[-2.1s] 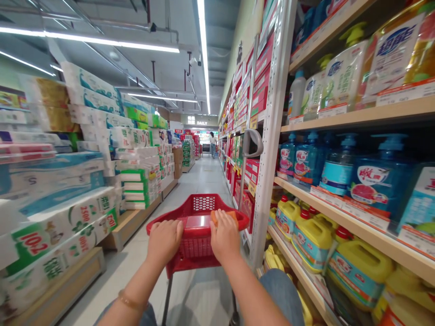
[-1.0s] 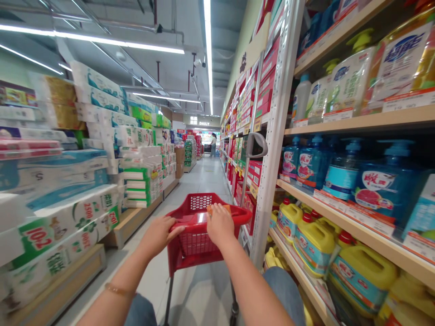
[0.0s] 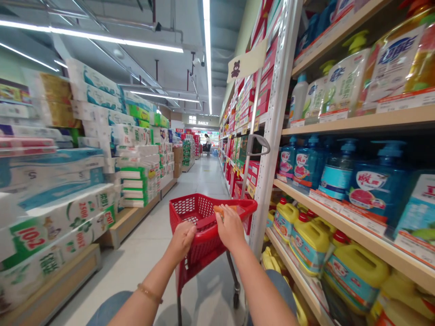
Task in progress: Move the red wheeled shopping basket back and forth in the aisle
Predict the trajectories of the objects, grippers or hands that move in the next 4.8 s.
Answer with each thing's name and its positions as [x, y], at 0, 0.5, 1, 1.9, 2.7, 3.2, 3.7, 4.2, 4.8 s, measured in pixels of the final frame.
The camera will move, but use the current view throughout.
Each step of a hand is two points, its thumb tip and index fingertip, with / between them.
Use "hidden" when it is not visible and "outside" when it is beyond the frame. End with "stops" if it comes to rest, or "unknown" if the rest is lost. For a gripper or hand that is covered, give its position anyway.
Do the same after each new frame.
red wheeled shopping basket with flag: [203, 234] [199, 232] [196, 232] [188, 239] [195, 242] [199, 238] [201, 235] [201, 235] [202, 230]
small orange sponge: [226, 212] [222, 217] [227, 218] [239, 219] [224, 225] [216, 227] [212, 229] [208, 231] [202, 243]
left hand: [195, 226]/[195, 238] [195, 222]/[200, 228] [198, 224]/[203, 224] [190, 231]/[191, 233] [189, 236]/[187, 242] [178, 244]/[173, 250] [177, 247]/[171, 257] [179, 247]/[173, 259] [191, 258]/[187, 266]
right hand: [217, 214]/[218, 206] [215, 224]/[215, 211] [218, 222]/[218, 214] [229, 224]/[230, 214] [215, 233]/[215, 221] [207, 234]/[207, 223] [203, 237]/[204, 225] [200, 239]/[200, 227] [196, 253]/[194, 240]

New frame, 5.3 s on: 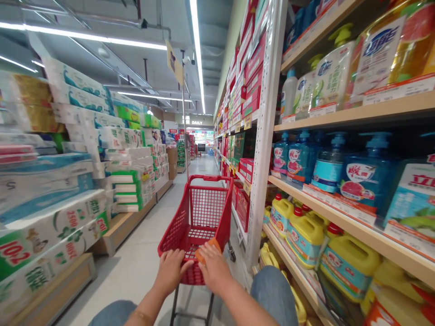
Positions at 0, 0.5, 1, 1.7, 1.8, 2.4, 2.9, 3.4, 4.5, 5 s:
red wheeled shopping basket with flag: [200, 230] [193, 227] [196, 230] [196, 231] [195, 231] [195, 231] [189, 233] [187, 234] [190, 236] [190, 238]
small orange sponge: [208, 250] [205, 248] [222, 243] [217, 250] [224, 246] [229, 243] [225, 248] [224, 245] [225, 245] [222, 241]
left hand: [190, 257]/[185, 260] [186, 252]/[182, 257] [195, 255]/[192, 263] [203, 264]/[198, 269] [202, 266]/[195, 269] [206, 259]/[202, 258] [203, 248]/[202, 247] [203, 241]/[201, 242] [201, 239]/[197, 240] [199, 238]/[193, 237]
right hand: [200, 261]/[198, 247] [195, 261]/[195, 245] [214, 252]/[214, 239] [212, 259]/[210, 246] [219, 254]/[218, 242] [224, 250]/[223, 239] [222, 255]/[219, 245] [221, 250]/[221, 240] [220, 251]/[223, 236] [217, 244]/[220, 234]

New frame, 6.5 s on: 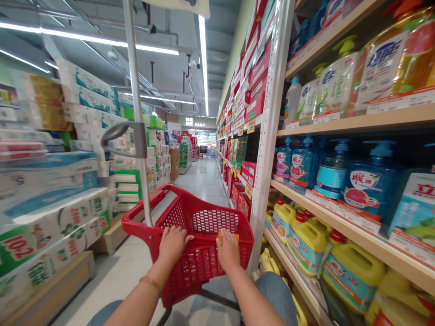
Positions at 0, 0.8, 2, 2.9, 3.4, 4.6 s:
red wheeled shopping basket with flag: [194, 243] [195, 242] [202, 241] [201, 236] [196, 235] [188, 233]
small orange sponge: [227, 237] [212, 234] [209, 232] [207, 228] [201, 233] [207, 226]
left hand: [192, 235]/[185, 239] [198, 236]/[198, 240] [180, 233]/[168, 236] [187, 238]/[180, 235] [192, 233]/[190, 239] [183, 227]/[188, 214]
right hand: [219, 239]/[220, 229] [205, 241]/[206, 228] [202, 235]/[203, 224] [202, 234]/[203, 219] [195, 240]/[200, 222] [193, 232]/[195, 218]

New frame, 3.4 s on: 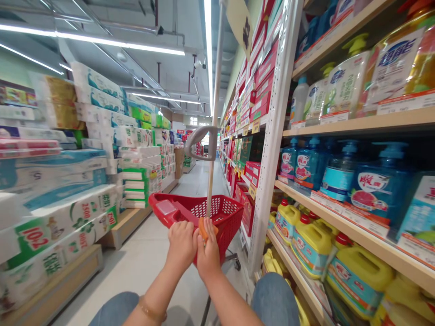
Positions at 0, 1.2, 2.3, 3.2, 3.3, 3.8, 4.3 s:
red wheeled shopping basket with flag: [200, 231] [193, 229] [206, 229] stops
small orange sponge: [206, 229] [212, 223] [220, 214] [225, 212] [222, 212] [211, 215] [221, 213]
left hand: [197, 229]/[195, 235] [189, 223]/[193, 211] [198, 220]/[193, 218] [206, 225]/[197, 229] [203, 227]/[196, 228] [198, 226]/[193, 228] [196, 228]/[193, 227]
right hand: [200, 236]/[204, 219] [198, 228]/[200, 215] [211, 217]/[213, 206] [214, 212]/[215, 204] [210, 215]/[209, 206] [199, 220]/[199, 209] [208, 219]/[214, 204]

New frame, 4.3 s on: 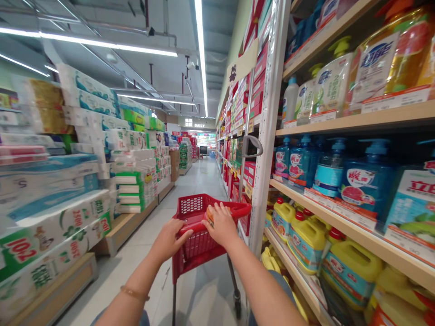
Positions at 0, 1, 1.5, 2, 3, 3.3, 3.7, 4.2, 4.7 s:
red wheeled shopping basket with flag: [205, 231] [201, 234] [196, 234] [194, 236] [187, 243] [189, 242] [192, 245] [194, 241] [200, 238]
small orange sponge: [217, 215] [223, 214] [220, 218] [223, 221] [225, 225] [236, 219] [236, 220] [220, 222] [217, 227]
left hand: [192, 231]/[189, 230] [205, 235]/[203, 236] [206, 234]/[208, 230] [207, 230]/[207, 227] [198, 236]/[200, 236] [189, 238]/[184, 246] [172, 243]/[166, 252] [165, 246]/[156, 259] [173, 253]/[169, 266]
right hand: [204, 221]/[210, 206] [216, 214]/[214, 207] [214, 220]/[212, 214] [213, 222]/[213, 219] [214, 231]/[214, 221] [225, 223]/[226, 215] [225, 224]/[224, 215] [210, 229]/[210, 220] [209, 231]/[208, 224]

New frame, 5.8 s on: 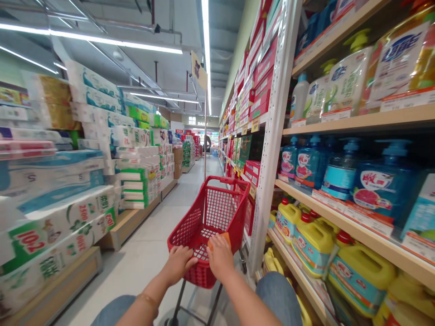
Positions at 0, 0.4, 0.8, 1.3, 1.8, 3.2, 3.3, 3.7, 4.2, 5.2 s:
red wheeled shopping basket with flag: [211, 230] [214, 231] [210, 230] [209, 230] [208, 231] [191, 234] [186, 234] [178, 237] [178, 241] [193, 243]
small orange sponge: [219, 242] [231, 246] [230, 246] [233, 246] [231, 248] [235, 248] [228, 248] [233, 243] [232, 239] [205, 234]
left hand: [197, 258]/[192, 262] [198, 256]/[193, 262] [200, 259]/[199, 259] [205, 259]/[199, 262] [212, 262]/[207, 261] [207, 242]/[202, 243] [208, 242]/[203, 244] [192, 237]/[187, 240] [183, 236]/[178, 238] [191, 232]/[188, 235]
right hand: [208, 248]/[208, 239] [222, 251]/[220, 242] [221, 253]/[221, 241] [224, 248]/[222, 241] [223, 254]/[222, 243] [225, 249]/[227, 239] [218, 248]/[221, 237] [227, 243]/[228, 235] [226, 238]/[226, 231] [195, 237]/[197, 225]

